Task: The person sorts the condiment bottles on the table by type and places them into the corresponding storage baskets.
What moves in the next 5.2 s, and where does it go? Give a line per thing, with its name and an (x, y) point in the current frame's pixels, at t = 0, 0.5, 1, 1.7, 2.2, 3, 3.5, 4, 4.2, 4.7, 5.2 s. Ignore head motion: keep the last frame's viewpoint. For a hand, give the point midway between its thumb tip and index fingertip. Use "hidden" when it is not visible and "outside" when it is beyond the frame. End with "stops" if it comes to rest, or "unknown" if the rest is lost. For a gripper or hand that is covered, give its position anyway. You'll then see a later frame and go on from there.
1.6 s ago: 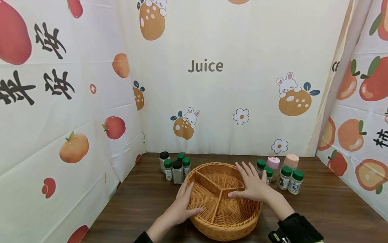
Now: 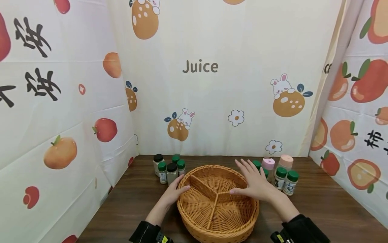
right hand: (234, 176) (237, 174) (245, 173) (261, 168) (275, 169) (281, 176) (281, 181) (282, 186) (282, 188) (285, 191) (294, 194)

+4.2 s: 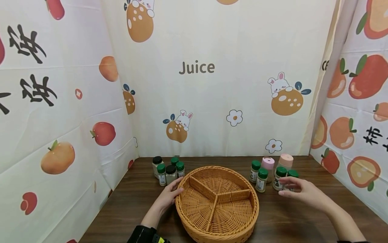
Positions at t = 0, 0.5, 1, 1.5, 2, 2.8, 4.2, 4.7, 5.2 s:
right hand: (282, 187) (285, 190) (294, 194) (305, 197) (309, 197) (307, 183) (292, 173) stops

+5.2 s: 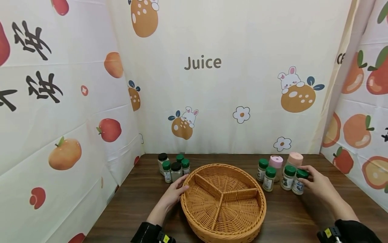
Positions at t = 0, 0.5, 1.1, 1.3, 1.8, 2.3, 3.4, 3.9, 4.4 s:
green-capped spice jar with blue label: (299, 182) (300, 183) (300, 183) (300, 183) (300, 183) (303, 182) (312, 170) (314, 164) (311, 157)
right hand: (301, 175) (302, 175) (301, 174) (301, 175) (302, 175) (304, 173) (314, 161) (317, 155) (314, 148)

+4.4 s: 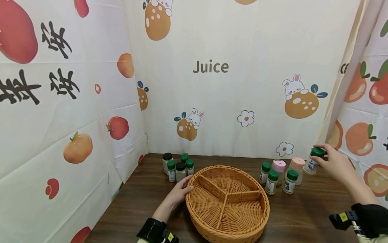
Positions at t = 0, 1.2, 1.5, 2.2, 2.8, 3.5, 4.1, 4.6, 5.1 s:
green-capped spice jar with blue label: (313, 161) (291, 157) (287, 156) (268, 159) (257, 168) (253, 175) (252, 179) (252, 182) (251, 183)
right hand: (316, 153) (292, 149) (287, 149) (268, 152) (257, 161) (252, 167) (250, 173) (250, 177) (249, 179)

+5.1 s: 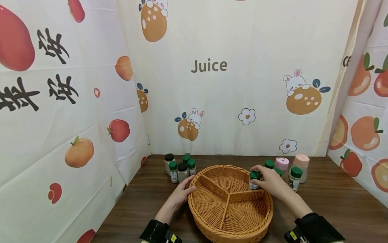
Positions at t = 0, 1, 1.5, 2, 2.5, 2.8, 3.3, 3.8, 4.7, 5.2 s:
green-capped spice jar with dark-printed label: (295, 180) (295, 180) (295, 180) (295, 180) (295, 180) (295, 180) (294, 180) (296, 176) (293, 159) (282, 154)
right hand: (252, 178) (268, 166) (286, 165) (295, 167) (296, 171) (296, 172) (296, 172) (297, 167) (294, 150) (283, 144)

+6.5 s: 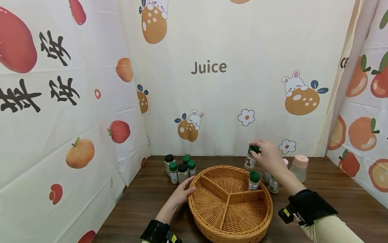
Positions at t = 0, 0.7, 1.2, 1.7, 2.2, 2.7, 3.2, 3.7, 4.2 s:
green-capped spice jar with dark-printed label: (251, 157) (246, 166) (244, 172) (244, 176) stops
right hand: (251, 149) (244, 159) (242, 165) (242, 168) (242, 170) (242, 171) (244, 166) (259, 161) (270, 166)

